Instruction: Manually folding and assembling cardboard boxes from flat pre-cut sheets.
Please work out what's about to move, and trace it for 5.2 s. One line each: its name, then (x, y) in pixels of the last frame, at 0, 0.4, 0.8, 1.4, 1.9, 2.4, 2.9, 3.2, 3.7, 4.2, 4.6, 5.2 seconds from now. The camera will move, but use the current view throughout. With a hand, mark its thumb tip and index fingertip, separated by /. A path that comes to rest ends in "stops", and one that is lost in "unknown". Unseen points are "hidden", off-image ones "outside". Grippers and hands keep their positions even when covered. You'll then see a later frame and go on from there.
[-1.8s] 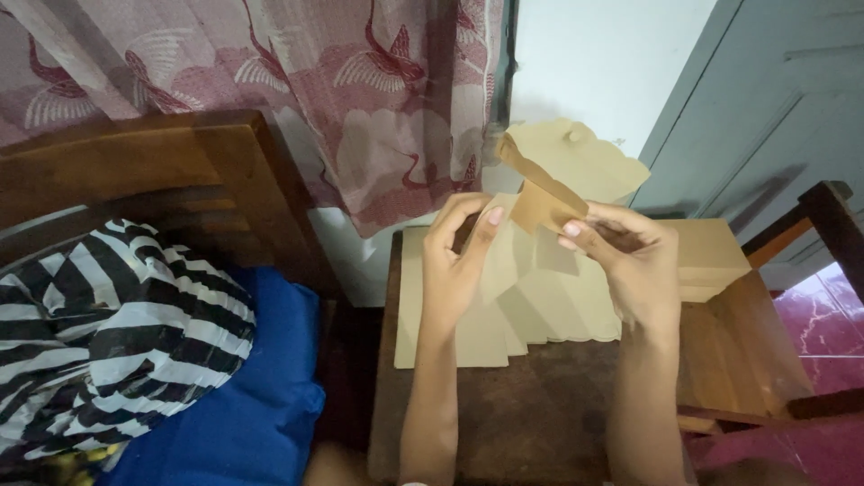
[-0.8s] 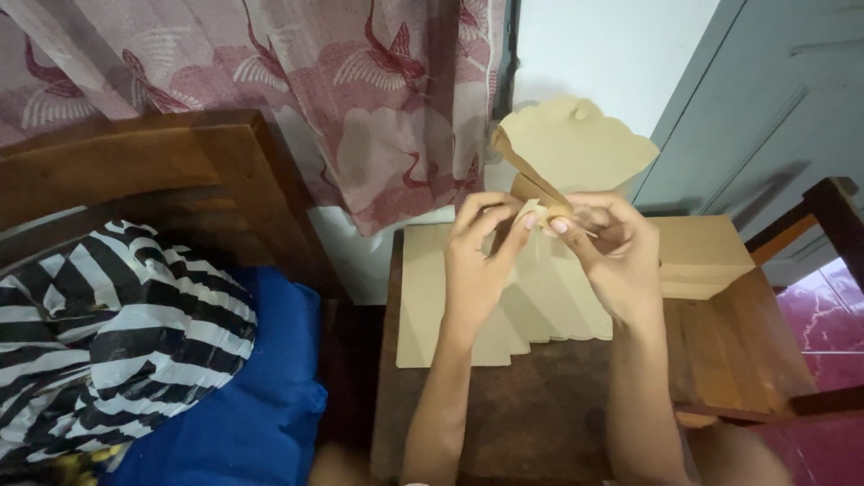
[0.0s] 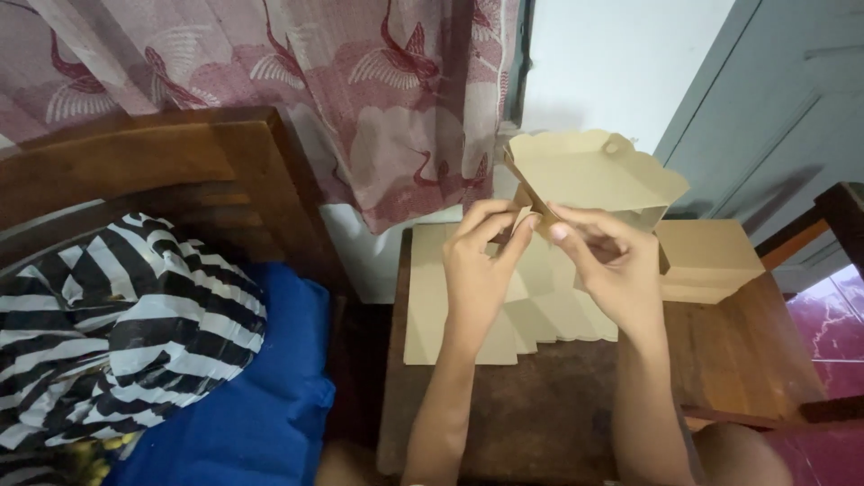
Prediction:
brown cardboard box with scalloped lid: (578, 209) (592, 208) (594, 209) (604, 214) (600, 225) (609, 222) (614, 220) (623, 224) (626, 214) (631, 211) (635, 214) (621, 214)
left hand: (535, 220)/(531, 220) (538, 208)/(536, 211) (556, 219)/(550, 212) (551, 221)/(561, 210) (551, 220)/(538, 218) (543, 217)/(540, 214) (538, 211)/(538, 209) (546, 208)/(548, 208) (546, 204)/(538, 203) (538, 218)/(537, 220) (547, 208)/(542, 202) (560, 219)/(560, 198)
right hand: (555, 230)/(555, 208) (569, 232)/(564, 200) (573, 223)/(581, 191) (570, 222)/(583, 197) (550, 224)/(562, 201) (548, 220)/(562, 181) (550, 221)/(567, 175) (558, 213)/(583, 171) (552, 206)/(578, 165) (570, 204)/(599, 157) (564, 199)/(582, 186) (560, 214)/(587, 191)

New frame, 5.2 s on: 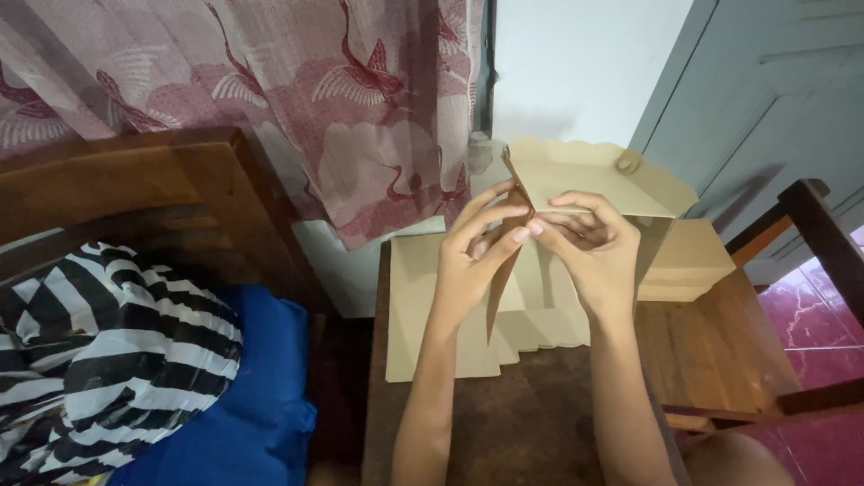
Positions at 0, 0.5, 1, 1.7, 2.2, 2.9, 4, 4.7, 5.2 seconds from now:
brown cardboard box with scalloped lid: (589, 223) (581, 230) (536, 262) (525, 255) (526, 257) (547, 226) (506, 216) (507, 200) (496, 192)
left hand: (529, 230)/(528, 209) (525, 235)/(515, 207) (450, 218)/(452, 204) (418, 210)/(431, 203) (434, 212)/(444, 208) (468, 252)/(453, 190) (436, 219)/(425, 192) (577, 288)/(573, 249) (552, 278)/(535, 230)
right hand: (530, 224)/(555, 200) (527, 225)/(545, 200) (587, 242)/(596, 216) (661, 356)/(613, 251) (595, 255)/(620, 161) (610, 221)/(644, 158) (557, 232)/(595, 178) (569, 216)/(588, 226) (533, 261)/(546, 216)

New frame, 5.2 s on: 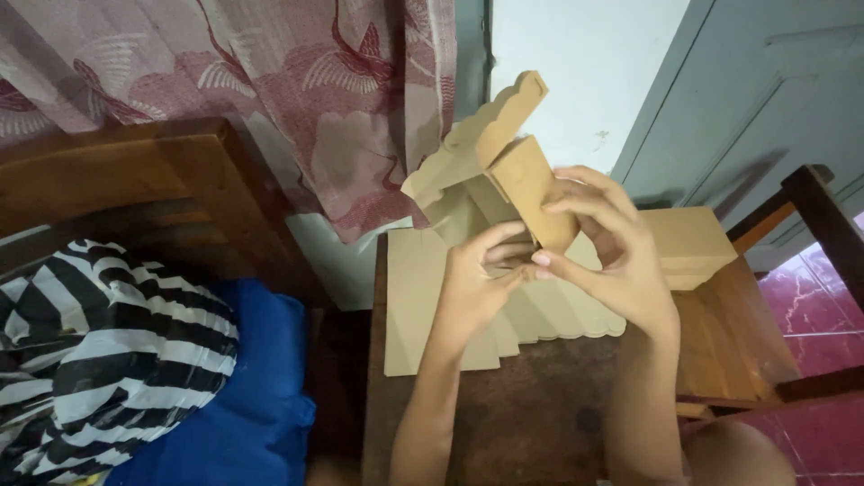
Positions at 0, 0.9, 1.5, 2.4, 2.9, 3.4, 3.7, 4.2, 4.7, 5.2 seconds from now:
brown cardboard box with scalloped lid: (493, 182) (481, 182) (489, 172) (488, 166) (502, 169) (500, 164) (501, 164) (515, 211) stops
left hand: (550, 270)/(533, 221) (531, 229)/(526, 205) (529, 232)/(524, 213) (532, 221)/(528, 199) (540, 220)/(539, 200) (527, 221)/(526, 205) (533, 223)/(534, 198) (538, 241)/(532, 218) (536, 254)/(532, 217) (545, 242)/(534, 204)
right hand: (531, 253)/(545, 207) (558, 215)/(559, 196) (561, 211)/(568, 195) (557, 214)/(559, 199) (573, 211)/(579, 198) (560, 205)/(563, 218) (559, 206)/(562, 217) (532, 242)/(553, 203) (526, 255)/(533, 206) (538, 246)/(545, 213)

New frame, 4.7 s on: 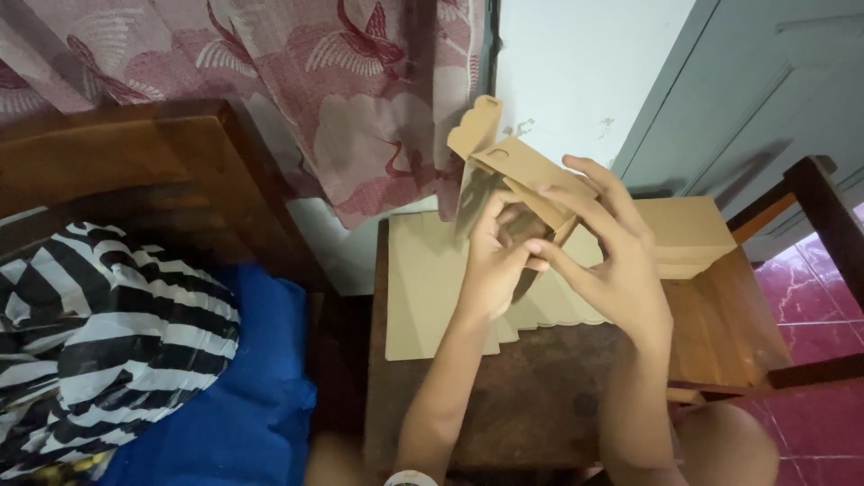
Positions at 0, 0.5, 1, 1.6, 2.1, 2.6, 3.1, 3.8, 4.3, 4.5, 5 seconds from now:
brown cardboard box with scalloped lid: (520, 192) (524, 191) (509, 224) (518, 238) (508, 208) (513, 201) (512, 197) (520, 247) (541, 270) (537, 276) (527, 250)
left hand: (539, 239)/(537, 202) (551, 227)/(539, 189) (547, 218)/(524, 183) (555, 223)/(534, 212) (537, 222)/(533, 194) (541, 221)/(532, 186) (543, 218)/(526, 183) (524, 223)/(542, 218) (564, 360)/(585, 313) (566, 341)/(593, 330) (526, 265)/(546, 237)
right hand: (532, 240)/(540, 191) (544, 231)/(552, 198) (567, 202)/(573, 210) (574, 198)/(579, 234) (549, 244)/(568, 242) (551, 241)/(582, 191) (539, 237)/(566, 200) (590, 183)/(587, 174) (587, 186)/(588, 206) (554, 198)/(556, 214) (615, 156)/(565, 153)

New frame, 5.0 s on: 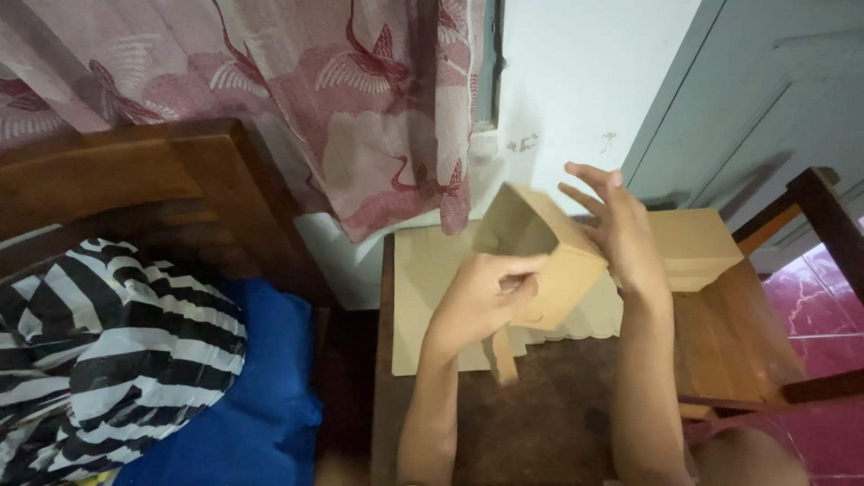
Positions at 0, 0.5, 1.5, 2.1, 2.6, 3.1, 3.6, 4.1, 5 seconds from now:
brown cardboard box with scalloped lid: (533, 263) (536, 199) (524, 216) (524, 215) (517, 209) (516, 207) (521, 212) (517, 211) (490, 228)
left hand: (532, 279)/(552, 251) (538, 233)/(533, 206) (532, 222)/(531, 230) (530, 225)/(531, 229) (539, 225)/(534, 236) (526, 230)/(542, 240) (538, 227)/(534, 222) (530, 243)/(529, 222) (528, 233)/(515, 208)
right hand: (618, 171)/(568, 169) (533, 226)/(562, 187) (601, 199)/(582, 201) (566, 214)/(563, 209) (562, 211)/(567, 211) (563, 214)/(568, 211) (557, 210)/(561, 212) (549, 214)/(552, 217) (545, 220)/(540, 217)

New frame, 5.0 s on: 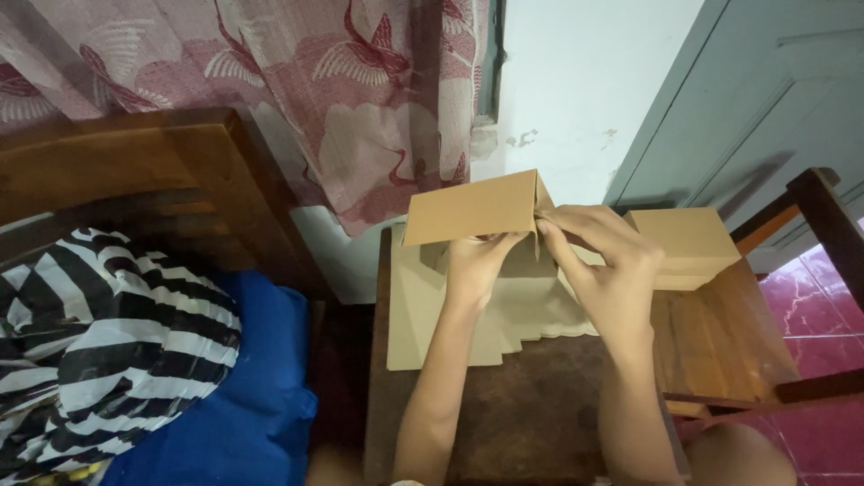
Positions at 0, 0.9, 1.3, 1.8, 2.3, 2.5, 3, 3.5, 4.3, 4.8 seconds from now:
brown cardboard box with scalloped lid: (489, 227) (519, 213) (539, 195) (539, 195) (497, 232) (492, 236) (504, 224) (526, 222) (540, 255) (542, 318)
left hand: (526, 232)/(514, 206) (534, 225)/(531, 199) (533, 225)/(547, 189) (546, 221)/(545, 190) (520, 231)/(512, 214) (523, 222)/(520, 212) (517, 220)/(513, 190) (523, 238)/(516, 210) (502, 228)/(510, 273) (531, 246)/(542, 208)
right hand: (544, 220)/(539, 217) (524, 248)/(534, 222) (544, 222)/(556, 198) (540, 228)/(554, 197) (539, 232)/(548, 215) (537, 223)/(543, 232) (536, 231)/(539, 232) (535, 241)/(559, 196) (561, 244)/(547, 204) (536, 269)/(508, 228)

